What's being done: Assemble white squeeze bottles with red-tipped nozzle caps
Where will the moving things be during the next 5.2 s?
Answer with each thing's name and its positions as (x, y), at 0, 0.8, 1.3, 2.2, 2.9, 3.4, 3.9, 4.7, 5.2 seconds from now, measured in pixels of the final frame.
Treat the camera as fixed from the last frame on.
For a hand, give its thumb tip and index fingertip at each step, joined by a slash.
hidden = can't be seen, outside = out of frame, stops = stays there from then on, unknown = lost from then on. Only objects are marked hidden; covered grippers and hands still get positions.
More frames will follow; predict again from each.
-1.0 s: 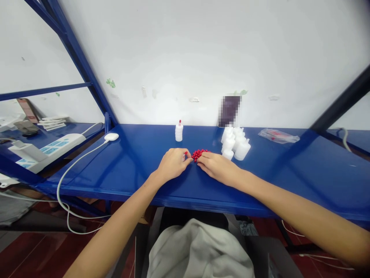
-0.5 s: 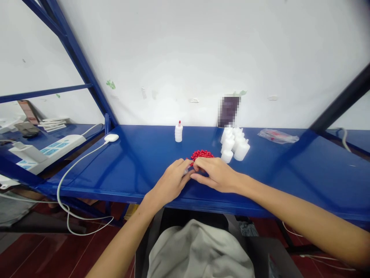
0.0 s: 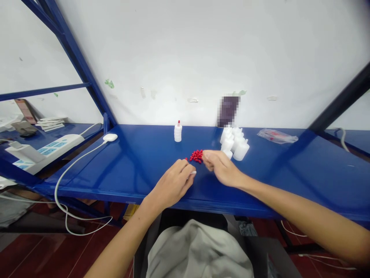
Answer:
white nozzle cap: (193, 172) (227, 136) (229, 139) hidden hidden hidden hidden hidden hidden
white nozzle cap: hidden hidden hidden (171, 159) (192, 169) (231, 137) (230, 137) hidden hidden
white nozzle cap: hidden hidden hidden hidden hidden hidden hidden (169, 141) (188, 172)
left hand: (194, 174)/(194, 177) (190, 171)/(195, 166) (194, 170)/(199, 167) (171, 157)/(177, 157) (199, 178)/(198, 157) (206, 184)/(185, 178) (186, 133)/(175, 128) (175, 144)/(174, 138) (190, 175)/(188, 174)
right hand: (202, 156)/(210, 168) (229, 133)/(233, 143) (219, 143)/(227, 151) (202, 160)/(206, 163) (196, 165)/(199, 172) (235, 130)/(241, 139) (229, 139)/(239, 147) (197, 157)/(208, 156) (192, 166)/(203, 175)

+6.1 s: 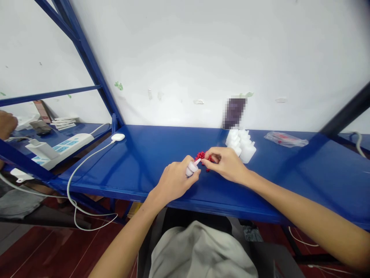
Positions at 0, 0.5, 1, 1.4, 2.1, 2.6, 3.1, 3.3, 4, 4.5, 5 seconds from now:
white nozzle cap: (192, 168) (220, 171) (243, 161) stops
white nozzle cap: hidden (192, 174) (193, 178) (203, 182) (196, 176) (245, 157) (246, 146) (247, 147) hidden hidden hidden
white nozzle cap: hidden hidden hidden hidden hidden hidden hidden hidden (201, 182) (199, 177) (248, 147)
left hand: (197, 170)/(193, 170) (203, 177)/(198, 169) (197, 178)/(196, 179) (205, 186)/(205, 184) (198, 178)/(199, 176) (202, 181)/(202, 180) (202, 180)/(202, 186) (203, 181)/(201, 188) (203, 180)/(201, 182) (209, 182)/(205, 177) (205, 178)/(198, 186)
right hand: (203, 159)/(208, 162) (223, 167)/(229, 174) (242, 158)/(250, 166) (225, 180)/(226, 178) (210, 166)/(209, 166) (243, 158)/(243, 167) (247, 151)/(253, 159) (246, 152)/(254, 161) (211, 164)/(220, 176) (206, 172)/(209, 178) (253, 143)/(264, 154)

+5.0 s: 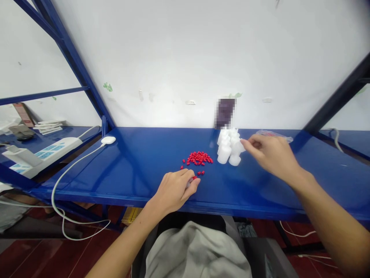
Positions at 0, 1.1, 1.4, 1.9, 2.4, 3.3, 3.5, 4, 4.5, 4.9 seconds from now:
white nozzle cap: hidden (194, 182) (187, 178) (206, 168) (238, 153) hidden hidden hidden hidden hidden
white nozzle cap: hidden hidden hidden hidden hidden (192, 180) (191, 176) (240, 139) (239, 148) hidden
left hand: (197, 179)/(190, 187) (193, 180)/(197, 180) (191, 179)/(193, 175) (198, 182)/(198, 174) (195, 177)/(196, 182) (194, 181)/(195, 182) (193, 178)/(195, 172) (201, 184)/(200, 175) (200, 183)/(198, 188) (190, 171)/(188, 186)
right hand: (242, 142)/(252, 153) (198, 166)/(208, 180) (201, 163)/(206, 168) (213, 165)/(218, 173) (238, 146)/(251, 157) (198, 162)/(203, 167) (198, 164)/(202, 169) (245, 138)/(250, 149) (240, 144)/(254, 154) (259, 127)/(268, 135)

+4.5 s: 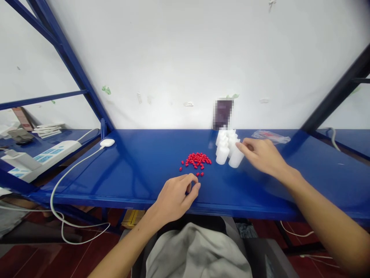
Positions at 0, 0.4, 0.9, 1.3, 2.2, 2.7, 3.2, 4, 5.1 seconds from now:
white nozzle cap: hidden hidden hidden hidden (203, 160) (183, 150) (171, 144) hidden hidden
white nozzle cap: hidden hidden hidden hidden hidden hidden hidden (207, 158) (200, 147)
small red tip: hidden hidden (183, 162) (181, 168) (196, 156) (180, 146) (171, 140) hidden hidden
left hand: (198, 184)/(196, 190) (188, 173)/(186, 188) (187, 170)/(187, 190) (180, 169)/(180, 167) (204, 159)/(197, 157) (207, 161)/(207, 161) (174, 139)/(171, 139) (195, 148)/(192, 146) (195, 142)/(193, 141)
right hand: (238, 145)/(251, 154) (255, 128)/(264, 135) (237, 153)/(238, 152) (231, 177)/(229, 178) (200, 157)/(202, 168) (199, 154)/(204, 169) (205, 146)/(203, 160) (203, 146)/(201, 160) (205, 147)/(202, 154)

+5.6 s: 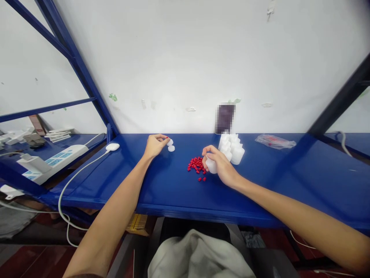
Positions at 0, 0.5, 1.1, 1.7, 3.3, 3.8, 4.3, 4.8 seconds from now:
white nozzle cap: (210, 164) (212, 164) (207, 167) (211, 163) (215, 161) (220, 164) (213, 164) (216, 165)
left hand: (172, 139)/(169, 141) (187, 161)/(183, 161) (199, 149)/(196, 152) (210, 185)/(211, 191) unknown
right hand: (207, 154)/(204, 156) (209, 156)/(206, 165) (207, 165)/(201, 166) (208, 160)/(204, 164) (207, 161)/(207, 168) (212, 155)/(210, 168) (211, 150)/(203, 166) (209, 152)/(209, 169)

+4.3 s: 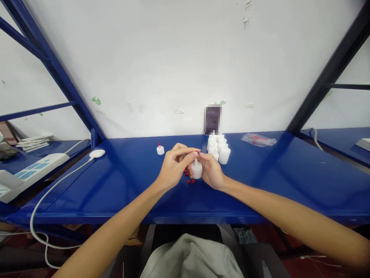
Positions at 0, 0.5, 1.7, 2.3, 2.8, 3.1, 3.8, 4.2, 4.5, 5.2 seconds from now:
white nozzle cap: (197, 168) (200, 168) (160, 148) (160, 148) (160, 148) (160, 148) (160, 148) (160, 148) (160, 148) hidden
white nozzle cap: hidden hidden (204, 166) (203, 168) (201, 168) (202, 168) (193, 159) (188, 155) (151, 132) hidden
small red tip: hidden hidden hidden hidden (194, 181) (194, 180) (186, 161) (182, 150) (152, 127) hidden
left hand: (198, 153)/(200, 153) (200, 159)/(202, 157) (160, 143)/(160, 141) (182, 171)/(182, 168) (194, 186)/(195, 183) (196, 183)/(196, 181) (194, 168)/(193, 168) (184, 151)/(182, 151) (154, 129)/(154, 126) (170, 150)/(172, 150)
right hand: (197, 153)/(190, 169) (196, 154)/(196, 171) (198, 157)/(203, 169) (197, 160)/(197, 165) (195, 159)/(196, 166) (195, 157)/(196, 166) (192, 166)/(190, 170) (190, 157)/(185, 159) (188, 163)/(185, 169) (195, 158)/(197, 167)

